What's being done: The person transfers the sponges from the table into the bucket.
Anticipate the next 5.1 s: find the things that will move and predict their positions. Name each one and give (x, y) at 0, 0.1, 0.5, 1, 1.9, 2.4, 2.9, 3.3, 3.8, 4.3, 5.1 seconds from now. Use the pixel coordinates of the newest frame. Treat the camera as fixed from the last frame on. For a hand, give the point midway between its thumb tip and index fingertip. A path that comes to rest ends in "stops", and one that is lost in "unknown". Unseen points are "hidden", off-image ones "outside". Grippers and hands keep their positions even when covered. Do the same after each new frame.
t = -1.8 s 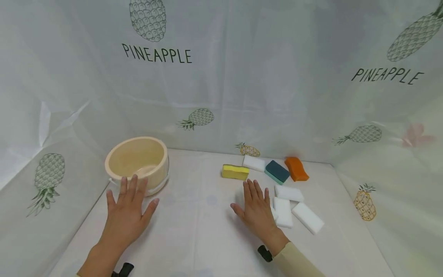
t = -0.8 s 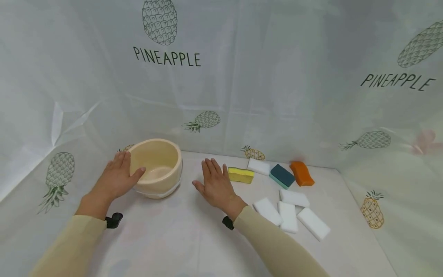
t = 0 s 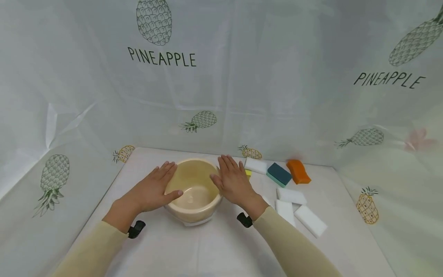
beige plastic bucket: (194, 191) (196, 195) (199, 201) (200, 202) (203, 202) (204, 203) (208, 207) stops
white rectangular sponge: (265, 210) (265, 210) (265, 210) (265, 210) (265, 210) (265, 210) (265, 209) (266, 207) (264, 199) (256, 178) (209, 189)
white rectangular sponge: (285, 213) (285, 213) (285, 213) (285, 213) hidden hidden (284, 206) (285, 200) hidden hidden (285, 201)
left hand: (177, 180) (180, 184) (183, 188) (178, 188) (180, 189) (182, 189) stops
right hand: (215, 167) (216, 172) (216, 186) (220, 188) (258, 195) (272, 215) (274, 222) (277, 217) (274, 205) (267, 184) (217, 192)

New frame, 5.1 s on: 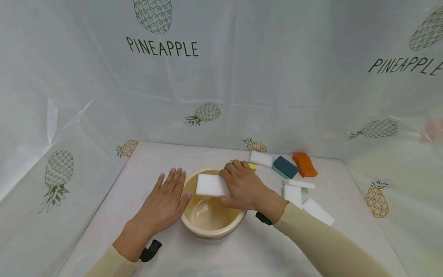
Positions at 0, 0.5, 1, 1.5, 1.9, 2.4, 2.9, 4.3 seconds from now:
white rectangular sponge: (213, 185) (211, 189) (210, 191) (210, 210) stops
right hand: (222, 188) (219, 192) (218, 194) (220, 194) (234, 177) (284, 178) (318, 203) (340, 220)

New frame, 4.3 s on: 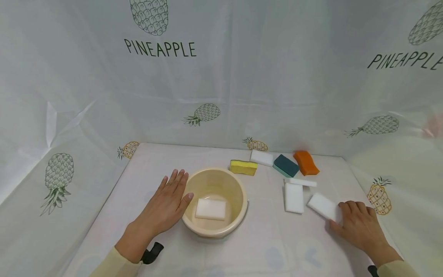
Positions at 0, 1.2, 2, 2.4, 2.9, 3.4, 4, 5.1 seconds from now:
white rectangular sponge: (325, 207) (288, 181) (222, 179) (213, 187) (210, 190) (211, 205) stops
right hand: (342, 218) (303, 187) (235, 181) (225, 190) (222, 194) (222, 196) (235, 180) (298, 205)

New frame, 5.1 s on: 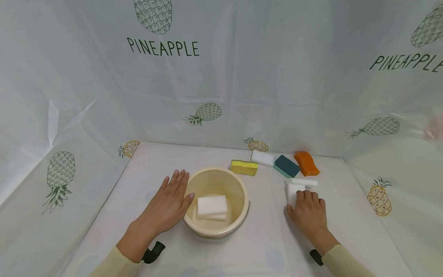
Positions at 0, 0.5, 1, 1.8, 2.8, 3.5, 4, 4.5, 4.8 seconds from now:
white rectangular sponge: (296, 197) (302, 199) (302, 199) (295, 195) (267, 177) (230, 178) (214, 187) (212, 190) (214, 200)
right hand: (299, 205) (316, 213) (316, 213) (308, 204) (281, 185) (244, 181) (226, 190) stops

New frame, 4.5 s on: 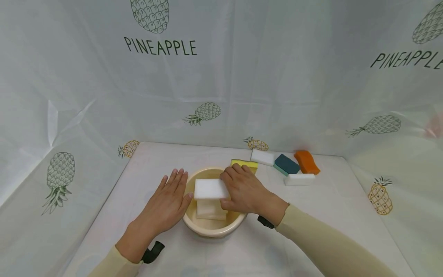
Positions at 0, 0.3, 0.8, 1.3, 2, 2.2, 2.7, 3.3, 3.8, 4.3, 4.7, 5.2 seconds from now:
white rectangular sponge: (212, 189) (214, 201) stops
white rectangular sponge: (300, 179) (300, 179) (300, 179) (300, 179) (299, 179) (300, 187) (302, 191) (301, 191) (308, 180) (299, 175) (288, 172) (271, 169)
right hand: (223, 191) (222, 191) (236, 177) (297, 164) (313, 179) (316, 179) (316, 190) (314, 192) (323, 185) (315, 181) (304, 178) (287, 173)

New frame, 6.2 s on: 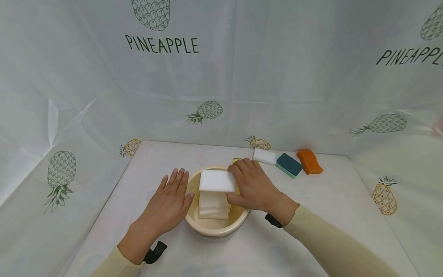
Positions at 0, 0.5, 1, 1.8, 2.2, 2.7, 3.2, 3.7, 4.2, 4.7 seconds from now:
white rectangular sponge: (217, 181) (215, 185) (215, 196) stops
right hand: (231, 183) (226, 187) (225, 187) (250, 164) (276, 154) (280, 157) (276, 161) (269, 162) (277, 157) (277, 161)

